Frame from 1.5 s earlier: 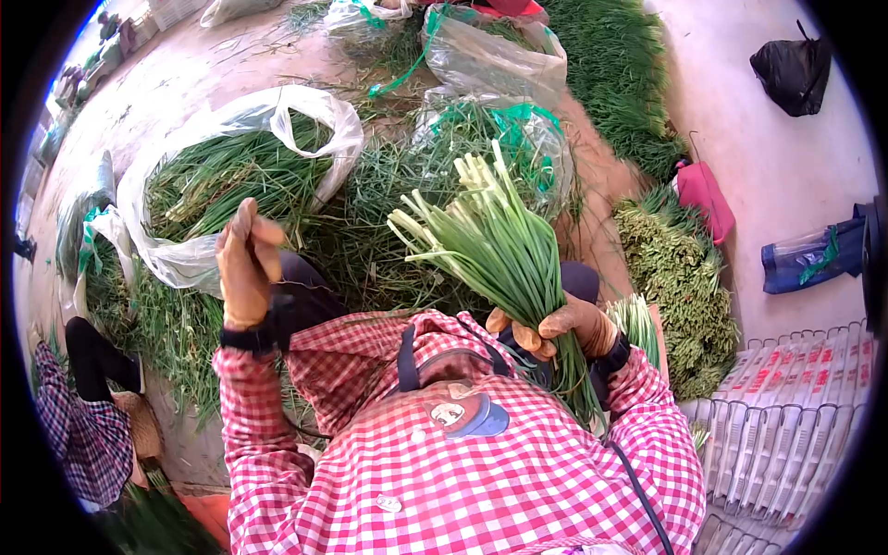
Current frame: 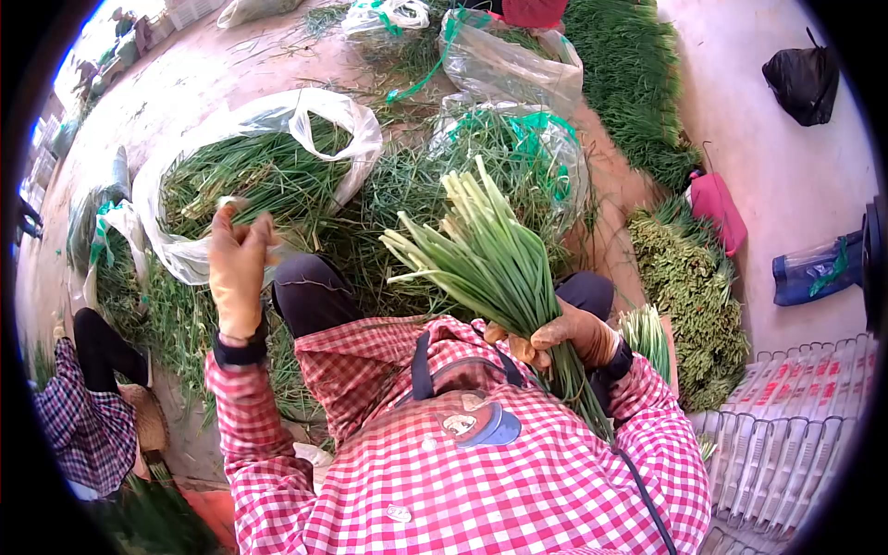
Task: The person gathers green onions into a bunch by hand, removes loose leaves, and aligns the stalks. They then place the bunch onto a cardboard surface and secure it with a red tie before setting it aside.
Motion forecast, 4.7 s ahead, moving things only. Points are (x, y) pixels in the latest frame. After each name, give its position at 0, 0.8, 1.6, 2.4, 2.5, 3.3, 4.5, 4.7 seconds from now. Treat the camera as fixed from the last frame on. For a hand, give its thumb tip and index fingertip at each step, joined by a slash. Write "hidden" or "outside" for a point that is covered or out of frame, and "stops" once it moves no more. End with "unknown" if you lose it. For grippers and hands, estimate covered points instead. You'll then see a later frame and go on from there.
bunch of green onions: (511, 284) (500, 289) (442, 252) (449, 276) (447, 274) (461, 280) (460, 296) (461, 292)
left hand: (263, 216)/(262, 208) (312, 282)/(320, 276) (410, 220)/(422, 202) (407, 241)/(440, 189) (410, 239)/(441, 185) (438, 246)/(455, 170) (431, 222)/(451, 190) (435, 231)/(453, 192)
right hand: (539, 344)/(494, 331) (525, 340)/(478, 326) (443, 311)/(485, 249) (500, 228)/(476, 251) (486, 252)/(480, 255) (359, 127)/(359, 108) (483, 196)/(483, 188) (454, 226)/(447, 212)

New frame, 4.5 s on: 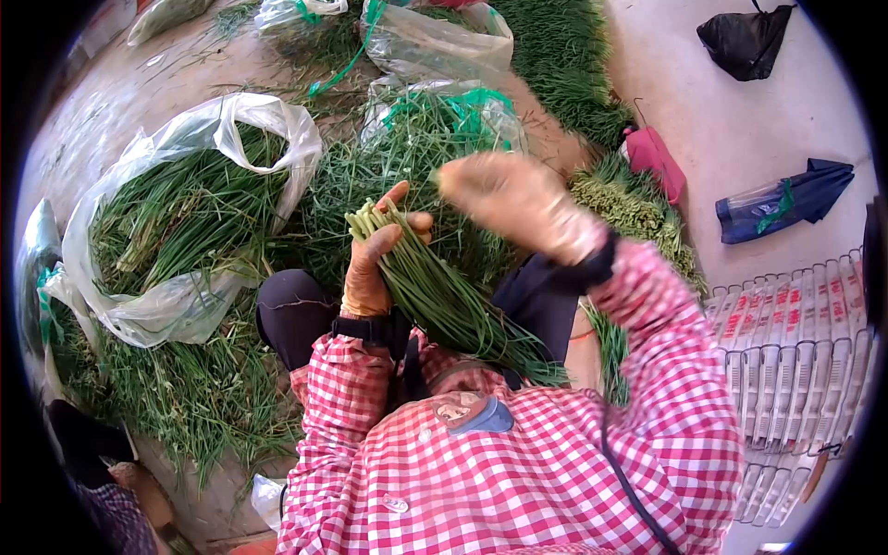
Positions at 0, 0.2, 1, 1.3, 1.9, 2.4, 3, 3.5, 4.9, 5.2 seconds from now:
bunch of green onions: (437, 298) (437, 294) (451, 294) (324, 225) (294, 247) (278, 244) (272, 238) (273, 237) (257, 247) hidden
left hand: (396, 230)/(405, 189) (401, 238)/(407, 191) (376, 218)/(384, 206) (151, 124)/(156, 63) (66, 208)/(65, 190) (71, 199)/(76, 171) (70, 219)/(73, 194) (72, 216)/(75, 196) (53, 239)/(54, 219) unknown
right hand: (448, 194)/(444, 184) (416, 227)/(405, 213) (452, 156)/(455, 133) (422, 329)/(436, 322) (585, 167)/(575, 179) (401, 353)/(414, 301) (540, 328)/(514, 289) (634, 389)/(599, 399) (583, 427)/(513, 404) (497, 277)/(479, 247)

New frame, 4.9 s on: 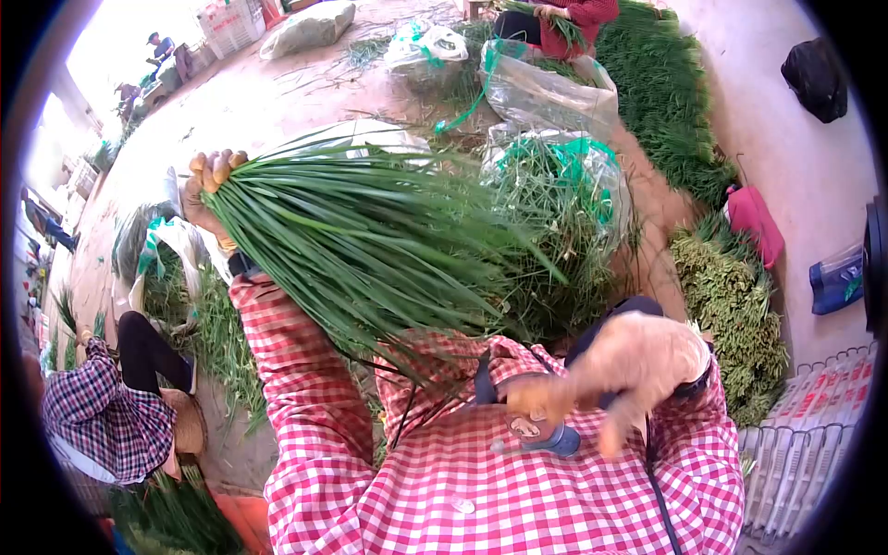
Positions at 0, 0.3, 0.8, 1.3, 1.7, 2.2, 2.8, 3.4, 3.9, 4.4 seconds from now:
bunch of green onions: (364, 236) (203, 185) (379, 281) (377, 291) (398, 297) (393, 290) (401, 295) (359, 277) (461, 192) (475, 200)
left hand: (192, 183)/(197, 169) (105, 84)/(163, 43) (498, 370)/(490, 372) (502, 362)/(496, 361) (517, 376)/(514, 359) (492, 370)/(492, 360) (501, 345)/(528, 333) (328, 186)/(349, 154) (291, 66)/(292, 71) (361, 49)/(364, 43)
right hand: (587, 435)/(529, 395) (556, 294)/(549, 271) (528, 314)/(531, 291) (416, 330)/(423, 304) (465, 295)/(474, 280) (478, 243)/(494, 249) (456, 332)/(465, 296) (506, 272)/(501, 251) (634, 349)/(636, 322) (672, 275)/(687, 224)

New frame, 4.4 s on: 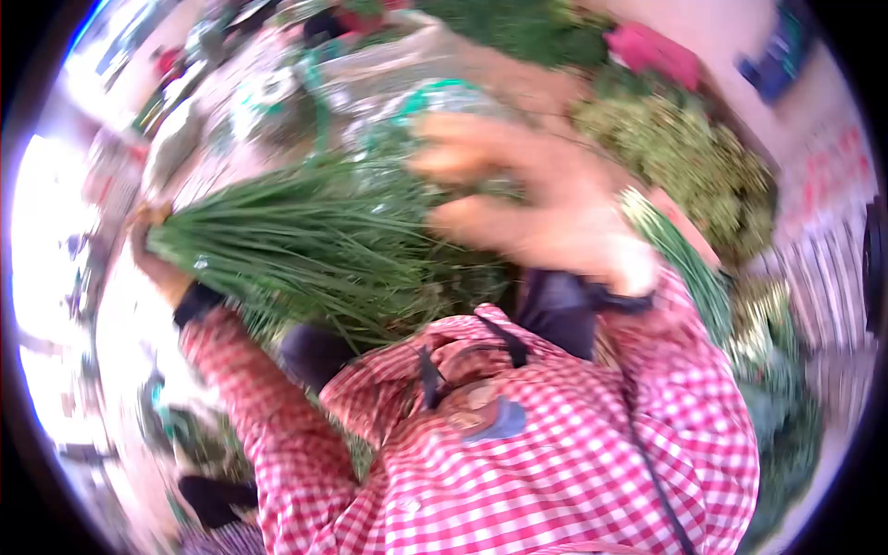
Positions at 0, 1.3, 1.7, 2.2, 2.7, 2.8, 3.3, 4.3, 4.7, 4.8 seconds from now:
bunch of green onions: (305, 243) (285, 289) (251, 275) (360, 178) (746, 202) (753, 222) (694, 244) (682, 253) stops
left hand: (141, 216)/(142, 206) (135, 330)/(126, 320) (121, 305)/(120, 299) (200, 149)/(215, 121) (449, 73)/(466, 62) (440, 79)/(455, 69) (582, 139)/(586, 138) (675, 228)/(666, 218) stops
right hand: (457, 219)/(436, 147) (357, 304)/(378, 280) (440, 308)/(411, 272) (350, 253)/(335, 85) (714, 221)/(711, 178) (738, 236)/(738, 204) (658, 266)/(691, 213) (673, 214)/(677, 218) (667, 211)/(671, 216) (662, 212)/(667, 215)

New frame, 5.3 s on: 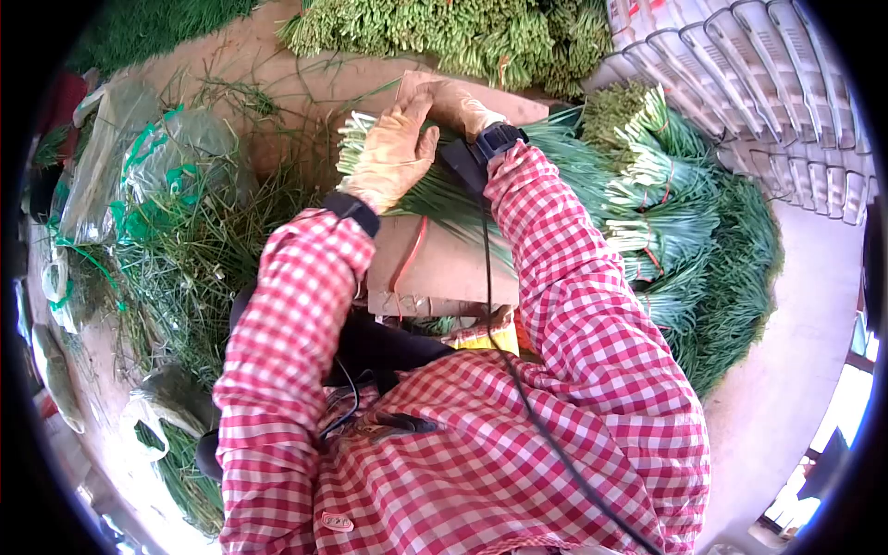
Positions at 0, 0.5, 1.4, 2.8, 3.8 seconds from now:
red tie: (412, 251) (419, 234) (432, 159) (411, 132) (407, 134)
left hand: (430, 128)/(427, 108) (423, 272)/(420, 262) (434, 175)/(447, 192) (420, 137)/(434, 158) (422, 133)/(432, 154)
right hand: (411, 110)/(408, 106) (411, 115)/(410, 112) (403, 129)/(412, 128) (417, 132)/(414, 128) (421, 136)/(415, 132)

